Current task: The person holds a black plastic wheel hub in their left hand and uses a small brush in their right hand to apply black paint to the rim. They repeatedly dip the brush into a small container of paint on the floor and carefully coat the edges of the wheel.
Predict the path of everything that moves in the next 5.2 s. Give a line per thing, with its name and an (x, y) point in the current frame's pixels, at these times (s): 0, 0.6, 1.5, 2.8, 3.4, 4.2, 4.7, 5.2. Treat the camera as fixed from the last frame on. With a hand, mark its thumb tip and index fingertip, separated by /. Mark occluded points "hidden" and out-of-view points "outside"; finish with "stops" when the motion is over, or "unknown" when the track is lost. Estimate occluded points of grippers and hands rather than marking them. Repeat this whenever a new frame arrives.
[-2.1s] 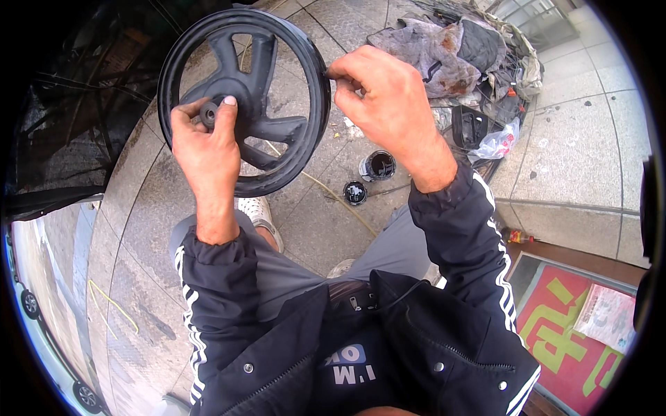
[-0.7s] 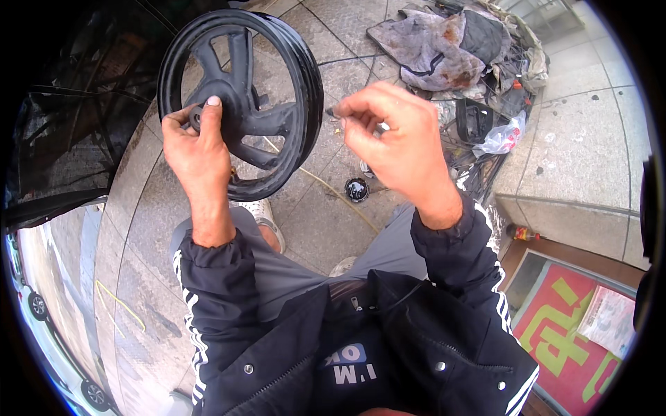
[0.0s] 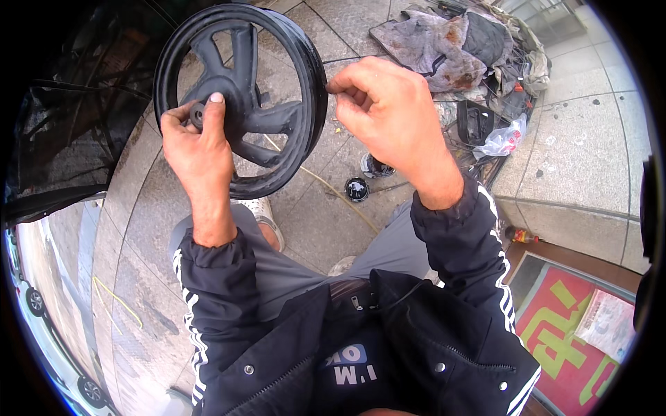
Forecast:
small black paint brush: (329, 88) (339, 52) (332, 79) (329, 100) (327, 73) (325, 100) (326, 146) (315, 29)
right hand: (350, 99)/(343, 87) (352, 58)/(347, 51) (343, 79)/(347, 76) (338, 96)/(341, 88) (339, 78)/(352, 73) (339, 106)/(349, 104) (342, 135)/(351, 130) (323, 28)/(343, 13)

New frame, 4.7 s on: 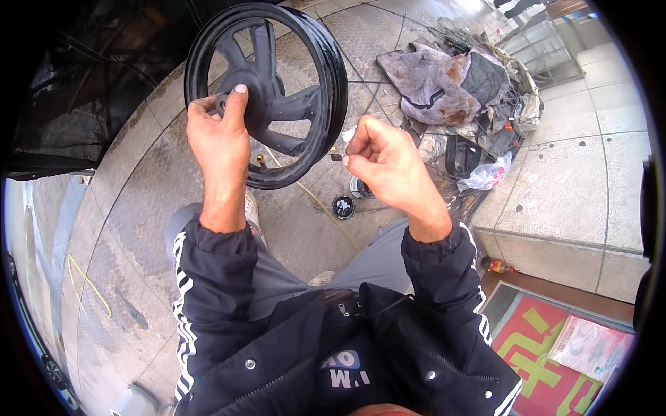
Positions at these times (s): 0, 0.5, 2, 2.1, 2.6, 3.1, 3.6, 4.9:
small black paint brush: (337, 157) (351, 52) (353, 73) (354, 80) (343, 131) (358, 47) (358, 96) (356, 106)
left hand: (239, 85)/(223, 98) (246, 88)/(225, 100) (241, 86)/(224, 97) (240, 86)/(223, 97) (235, 84)/(218, 95) (245, 86)/(225, 94) (243, 85)/(224, 93) (236, 79)/(237, 98)
right hand: (353, 149)/(361, 146) (359, 53)/(377, 43) (363, 70)/(385, 61) (362, 77)/(386, 67) (351, 131)/(363, 119) (368, 46)/(393, 38) (371, 97)/(384, 90) (373, 110)/(401, 107)

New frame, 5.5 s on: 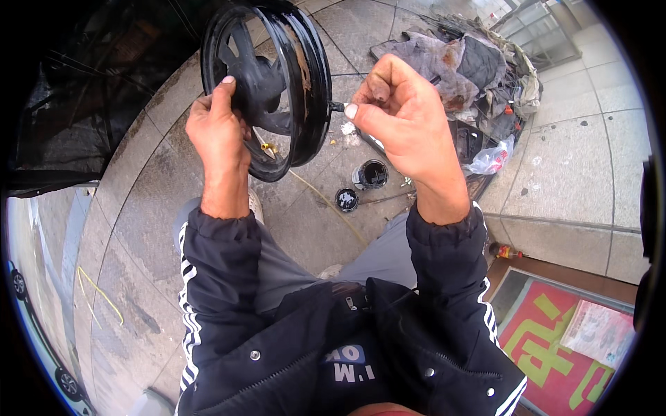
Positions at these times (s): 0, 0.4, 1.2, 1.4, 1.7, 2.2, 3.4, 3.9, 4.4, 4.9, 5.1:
black spoked wheel hub: (266, 87) (199, 94) (161, 111) (170, 117) (199, 110) (233, 102) (269, 94) stops
small black paint brush: (338, 107) (355, 203) (342, 197) (345, 197) (346, 198) (356, 203) (351, 118) (346, 128) (346, 128) (346, 107) (335, 140)
left hand: (226, 77)/(226, 96) (173, 99)/(189, 88) (150, 122)/(153, 96) (158, 119)/(164, 105) (169, 105)/(170, 109) (199, 95)/(195, 101) (247, 84)/(228, 95) stops
right hand: (356, 113)/(377, 107) (358, 198)/(358, 197) (345, 194)/(346, 194) (349, 195)/(349, 195) (351, 199)/(351, 199) (358, 204)/(360, 206) (362, 124)/(364, 115) (359, 131)/(361, 122) (360, 131)/(360, 122) (361, 119)/(360, 109) (353, 142)/(354, 133)

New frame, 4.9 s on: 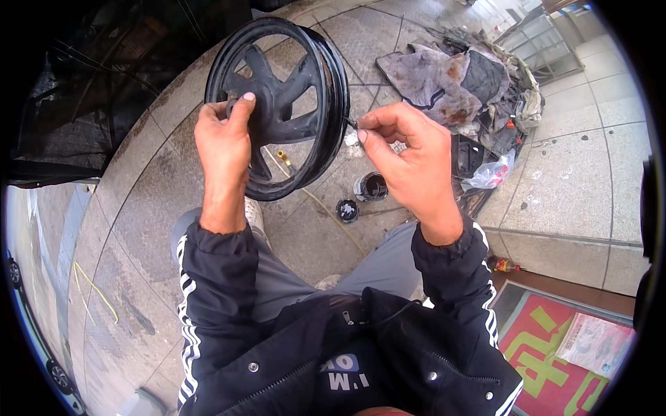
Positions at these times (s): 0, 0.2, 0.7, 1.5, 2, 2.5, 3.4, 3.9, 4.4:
small black paint brush: (353, 125) (341, 157) (341, 152) (343, 153) (352, 133) (338, 152) (329, 161) (310, 181) (322, 167)
right hand: (367, 137)/(367, 127) (359, 159)/(359, 150) (356, 155)/(361, 148) (357, 151)/(357, 145) (360, 145)/(363, 137) (348, 162)/(348, 155) (334, 177)/(337, 171) (322, 188)/(326, 182) (327, 180)/(331, 175)

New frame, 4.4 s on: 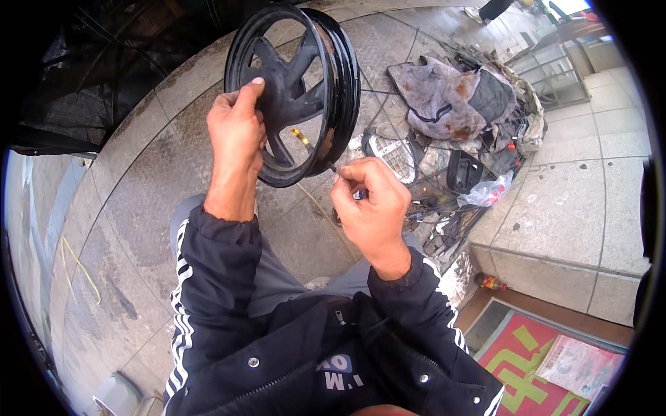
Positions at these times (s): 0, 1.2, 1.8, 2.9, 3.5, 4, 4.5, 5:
small black paint brush: (334, 168) (335, 172) (328, 178) (372, 114) (368, 116) (371, 127) (358, 133) (365, 102)
left hand: (258, 80)/(255, 97) (256, 80)/(252, 98) (258, 79)/(254, 97) (257, 81)/(254, 98) (251, 84)/(249, 99) (253, 81)/(245, 98) stops
right hand: (337, 182)/(342, 177) (346, 188)/(349, 181) (342, 189)/(344, 182) (385, 130)/(392, 122) (381, 117)/(379, 112) (383, 126)/(380, 117) (367, 131)/(376, 126) (375, 99)/(379, 94)

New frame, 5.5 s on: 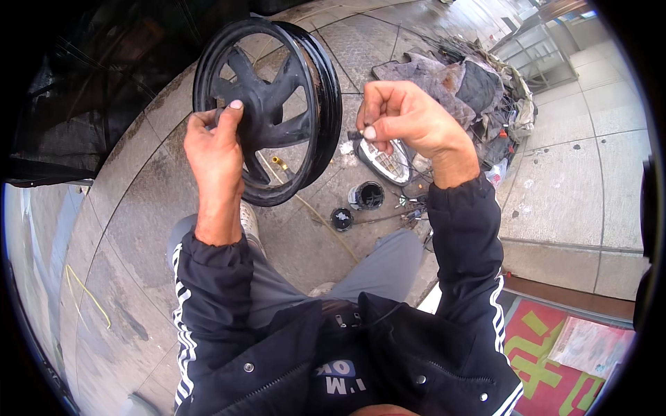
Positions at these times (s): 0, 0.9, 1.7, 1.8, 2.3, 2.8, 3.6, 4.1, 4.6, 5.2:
black spoked wheel hub: (267, 110) hidden (263, 108) (264, 107) (261, 105) (261, 106) (290, 122) (250, 131) (291, 156) (286, 133)
small black paint brush: (355, 135) (341, 97) (343, 108) (346, 90) (336, 154) (328, 152) (398, 138) (350, 127) (342, 143) (352, 237)
right hand: (366, 129)/(372, 124) (352, 90)/(360, 87) (359, 112)/(363, 107) (361, 97)/(366, 92) (352, 152)/(358, 146) (342, 157)/(349, 153) (408, 147)/(419, 125) (355, 133)/(350, 122) (349, 149)/(345, 143) (353, 236)/(353, 236)

